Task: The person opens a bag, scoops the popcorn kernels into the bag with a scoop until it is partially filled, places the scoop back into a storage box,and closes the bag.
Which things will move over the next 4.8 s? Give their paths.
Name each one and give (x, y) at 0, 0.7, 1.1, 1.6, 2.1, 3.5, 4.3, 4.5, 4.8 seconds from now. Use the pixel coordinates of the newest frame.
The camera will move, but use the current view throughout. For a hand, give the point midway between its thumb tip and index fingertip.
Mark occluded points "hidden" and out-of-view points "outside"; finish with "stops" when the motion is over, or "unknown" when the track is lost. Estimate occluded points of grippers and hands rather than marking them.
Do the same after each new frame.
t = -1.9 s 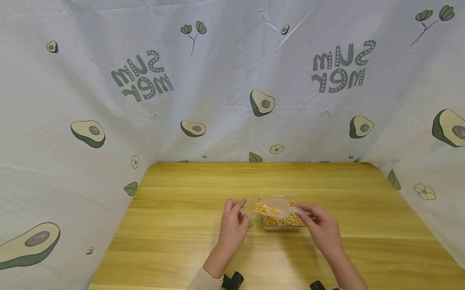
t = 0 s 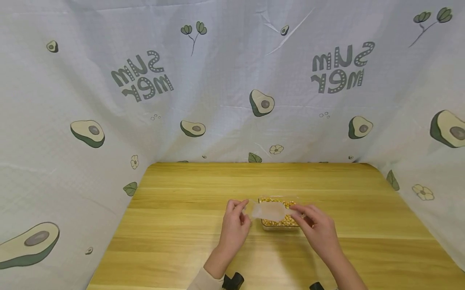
translucent plastic scoop: (275, 211) (281, 211) (292, 210) (299, 214) (303, 214) (291, 214) stops
right hand: (301, 214) (310, 212) (323, 210) (327, 214) (328, 212) (314, 217) (318, 219) stops

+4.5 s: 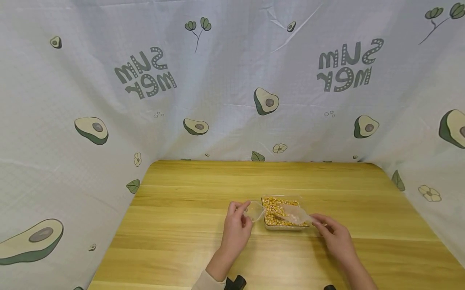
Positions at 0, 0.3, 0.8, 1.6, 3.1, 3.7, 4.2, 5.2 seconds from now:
translucent plastic scoop: (295, 215) (295, 215) (295, 215) (295, 215) (285, 212) (282, 212) stops
right hand: (322, 220) (323, 221) (324, 222) (325, 222) (315, 215) (311, 213) (310, 215) (310, 220)

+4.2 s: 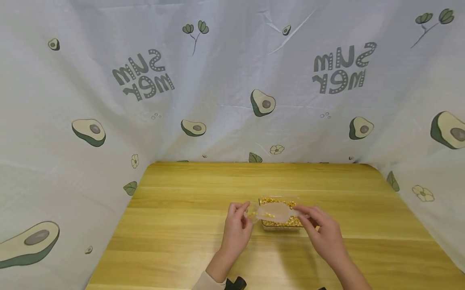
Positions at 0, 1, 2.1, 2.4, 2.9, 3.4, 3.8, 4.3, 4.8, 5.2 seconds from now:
translucent plastic scoop: (278, 212) (277, 215) (297, 217) (300, 217) (306, 215) (300, 214) (292, 213) stops
left hand: (258, 212) (259, 213) (253, 206) (252, 208) (252, 209) (252, 209) stops
right hand: (306, 214) (306, 220) (327, 221) (330, 220) (334, 216) (325, 218) (316, 217) stops

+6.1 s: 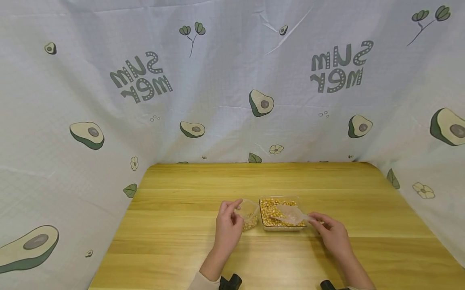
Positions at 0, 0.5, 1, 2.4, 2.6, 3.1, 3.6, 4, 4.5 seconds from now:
translucent plastic scoop: (292, 215) (292, 215) (293, 215) (279, 207) (277, 207) (275, 207) (271, 208) (271, 207) (276, 208)
right hand: (319, 218) (320, 219) (320, 218) (308, 208) (306, 207) (303, 206) (299, 206) (298, 206) (305, 208)

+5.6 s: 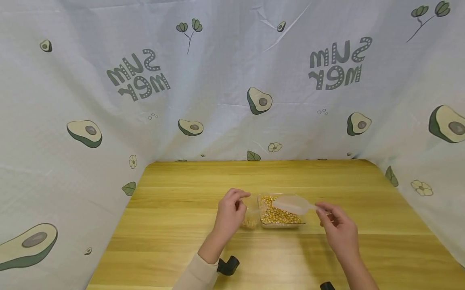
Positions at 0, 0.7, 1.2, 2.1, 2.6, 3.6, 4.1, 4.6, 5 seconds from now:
translucent plastic scoop: (295, 205) (299, 212) (306, 213) (296, 214) (290, 213) stops
left hand: (255, 200) (248, 202) (247, 204) stops
right hand: (327, 208) (327, 211) (335, 208) (323, 215) (319, 217) stops

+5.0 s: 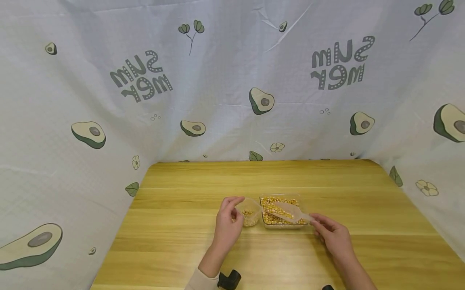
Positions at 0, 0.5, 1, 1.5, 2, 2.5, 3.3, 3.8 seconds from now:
translucent plastic scoop: (290, 213) (290, 214) (291, 215) (296, 211) (293, 206) (283, 204) (274, 206) (270, 205)
right hand: (318, 218) (319, 219) (322, 218) (326, 216) (327, 211) (316, 208) (305, 205) (301, 204)

